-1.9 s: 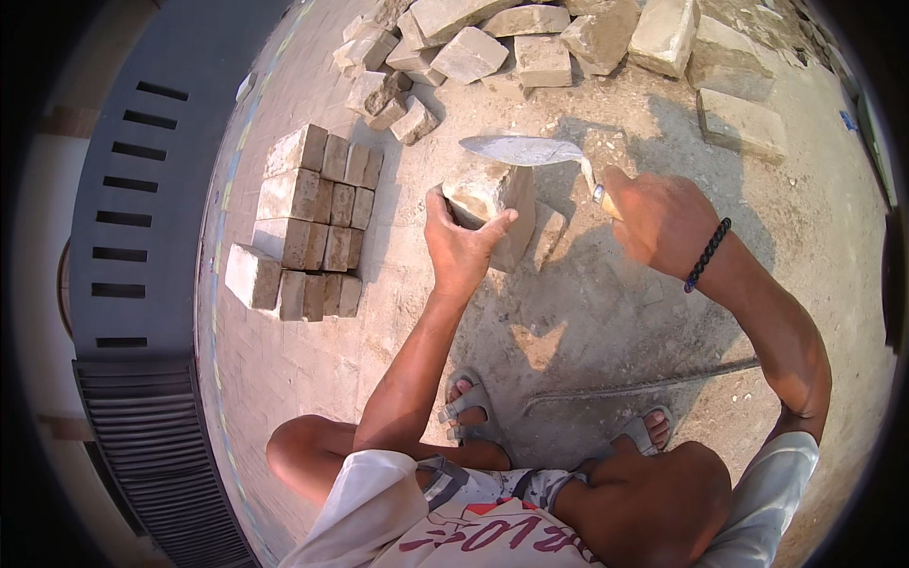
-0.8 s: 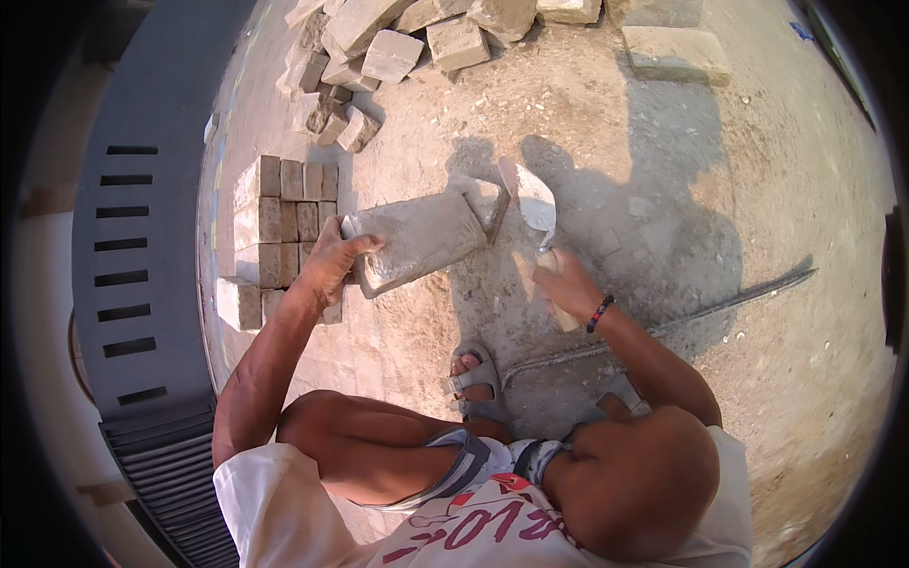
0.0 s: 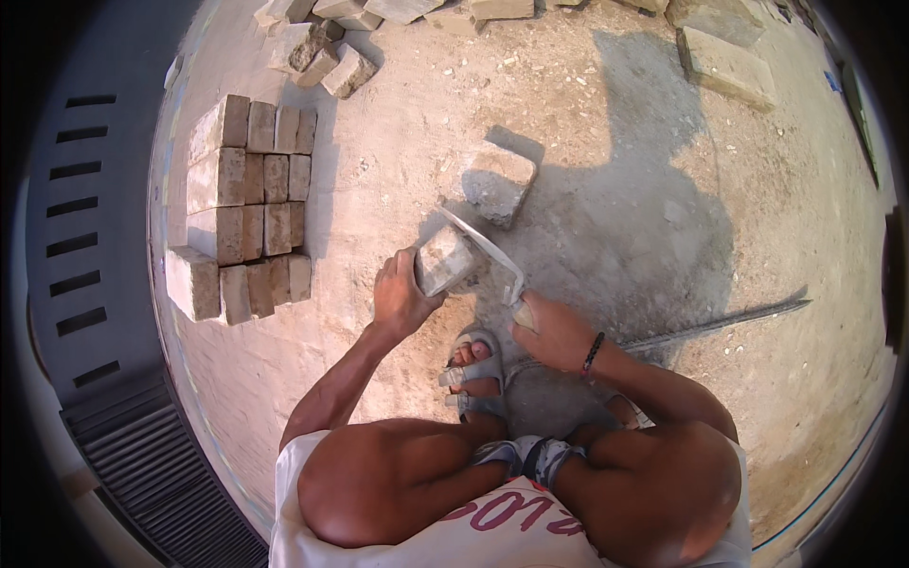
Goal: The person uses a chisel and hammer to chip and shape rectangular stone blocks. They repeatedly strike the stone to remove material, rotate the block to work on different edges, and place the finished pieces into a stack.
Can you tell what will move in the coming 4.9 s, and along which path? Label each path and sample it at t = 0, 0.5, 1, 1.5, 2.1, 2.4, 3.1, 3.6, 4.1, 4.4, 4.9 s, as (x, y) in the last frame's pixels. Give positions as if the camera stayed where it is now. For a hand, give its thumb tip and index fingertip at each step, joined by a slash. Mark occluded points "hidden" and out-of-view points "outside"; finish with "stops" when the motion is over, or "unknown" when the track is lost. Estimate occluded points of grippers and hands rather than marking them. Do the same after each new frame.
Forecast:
metal trowel with wooden handle: (490, 250) (499, 214) (517, 215) (600, 231) (657, 225) (745, 228) (767, 285) (733, 242) (715, 212) (672, 142) (535, 165)
pale rectangular stone block: (447, 261) (433, 266) (405, 282) (322, 365) (277, 327) stops
stone block with brown mortar crust: (727, 67) (727, 67) (727, 67) (727, 67) (727, 67) (727, 67) (730, 73) (636, 118) (475, 160) (441, 162) (419, 184)
left hand: (441, 294)/(412, 245) (441, 313)/(393, 264) (443, 313)/(401, 262) (311, 364)/(322, 358) (355, 329)/(342, 311) (583, 163)/(585, 95) (684, 86)/(704, 40) (582, 130)/(574, 77) (466, 206)/(467, 106) (452, 212)/(407, 111) (419, 219)/(368, 159)
right hand: (521, 323)/(532, 303) (544, 300)/(553, 273) (567, 294)/(572, 269) (645, 302)/(649, 275) (683, 313)/(700, 281) (753, 347)/(770, 326) (755, 355)/(763, 343) (740, 317)/(745, 297) (736, 315)/(746, 278) (710, 286)/(725, 239) (542, 248)/(561, 221)

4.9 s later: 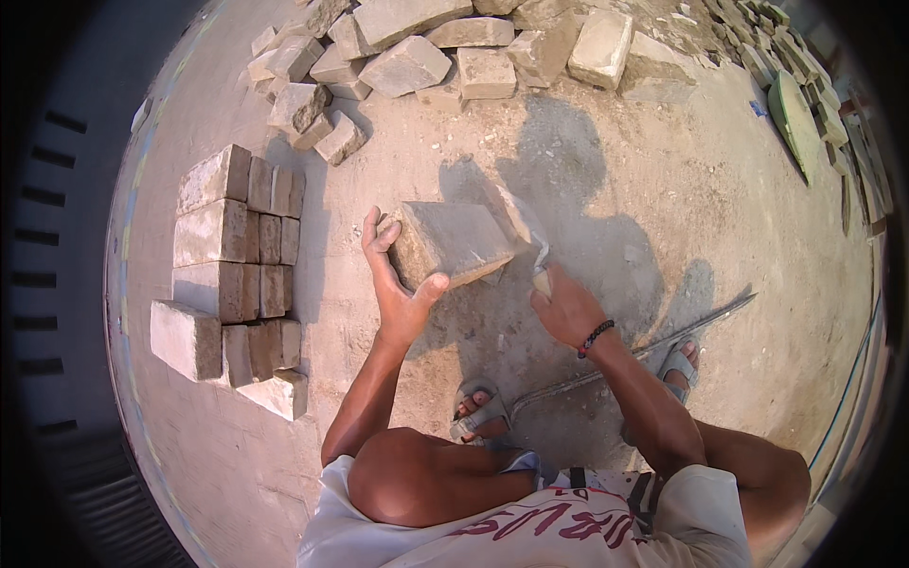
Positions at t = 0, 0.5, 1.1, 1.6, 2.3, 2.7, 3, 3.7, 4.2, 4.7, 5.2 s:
metal trowel with wooden handle: (523, 227) (490, 249) (555, 245) (567, 116) (522, 174) (525, 230) (501, 233) (471, 284) (522, 256) (453, 327) (519, 244)
stone block with brown mortar crust: (450, 244) (432, 247) (503, 199) (497, 201) (482, 222) (431, 276) (424, 289) (434, 298) (436, 295) (441, 294) (443, 292)
left hand: (449, 275)/(391, 222) (426, 267)/(376, 218) (535, 255)/(463, 168) (506, 256)/(469, 158) (490, 278)/(449, 197) (427, 324)/(377, 280) (422, 338)/(373, 305) (440, 350)/(391, 315) (439, 351)/(389, 317) (445, 348)/(400, 316) (445, 334)/(398, 301)
right hand: (535, 294)/(545, 271) (506, 334)/(521, 307) (620, 276)/(613, 249) (620, 187)/(626, 165) (561, 274)/(564, 260) (563, 296)/(565, 274) (538, 288)/(542, 268) (529, 343)/(531, 316) (549, 303)/(555, 279) (527, 361)/(533, 330) (559, 302)/(567, 288)

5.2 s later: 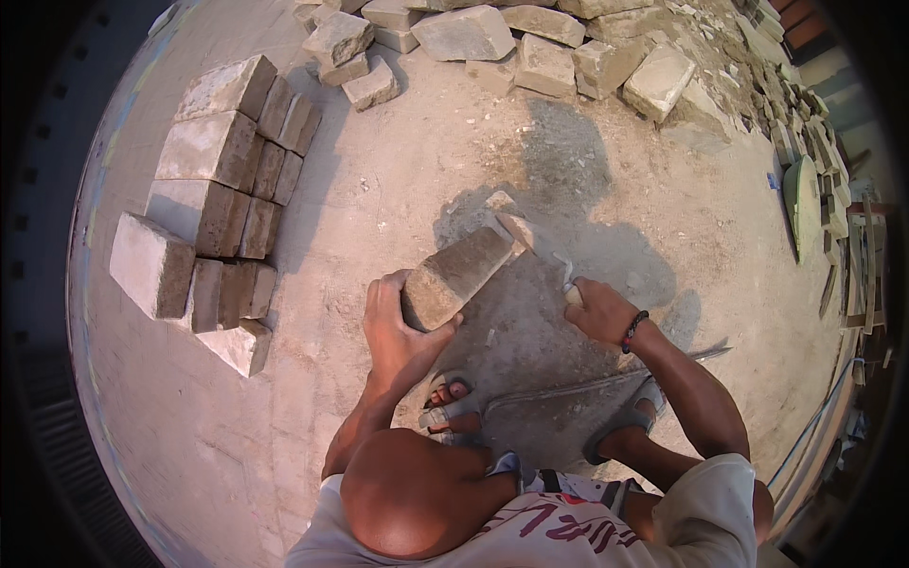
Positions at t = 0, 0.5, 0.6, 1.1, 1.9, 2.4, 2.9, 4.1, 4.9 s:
metal trowel with wooden handle: (537, 244) (473, 286) (511, 268) (557, 227) (537, 236) (537, 242) (608, 193) (536, 213) (511, 220)
stone block with brown mortar crust: (457, 275) (490, 239) (478, 252) (466, 254) (489, 242) (495, 236) (476, 208) (454, 255) (447, 273)
left hand: (446, 319)/(405, 274) (463, 297)/(421, 259) (459, 299)/(418, 261) (439, 302)/(407, 255) (477, 278)/(458, 226) (492, 265)/(466, 217) (474, 241)/(418, 192) (449, 300)/(388, 247) (438, 309)/(399, 258)
right hand: (565, 311)/(573, 299) (535, 360)/(545, 333) (553, 330)/(562, 307) (554, 321)/(568, 301) (553, 312)/(561, 298) (545, 309)/(553, 292) (593, 308)/(604, 289) (539, 304)/(542, 282) (516, 311)/(519, 295)

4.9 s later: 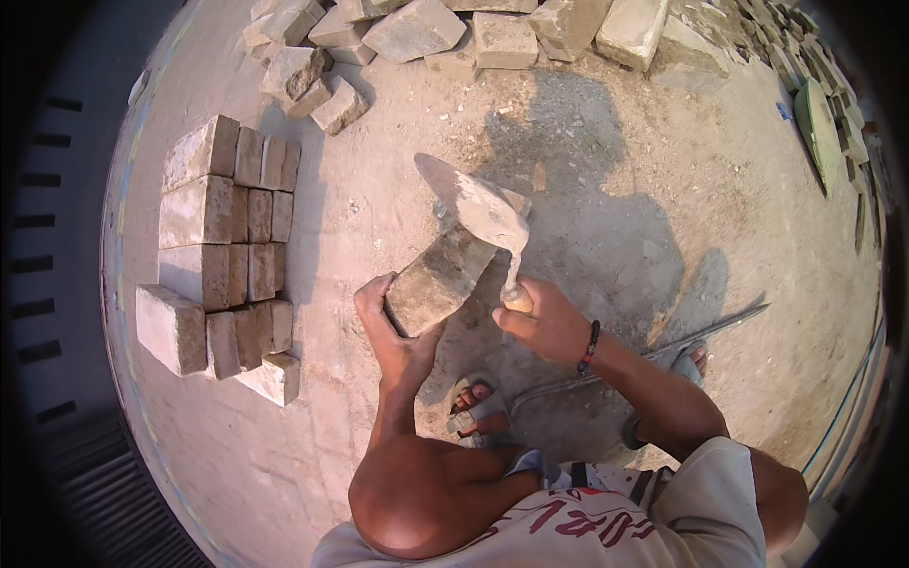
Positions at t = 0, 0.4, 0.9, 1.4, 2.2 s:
metal trowel with wooden handle: (490, 216) (548, 158) (515, 186) (504, 223) (499, 195)
right hand: (509, 313)/(514, 293) (510, 305)/(521, 289) (518, 289)/(529, 274) (526, 287)/(534, 270) (516, 318)/(525, 297)

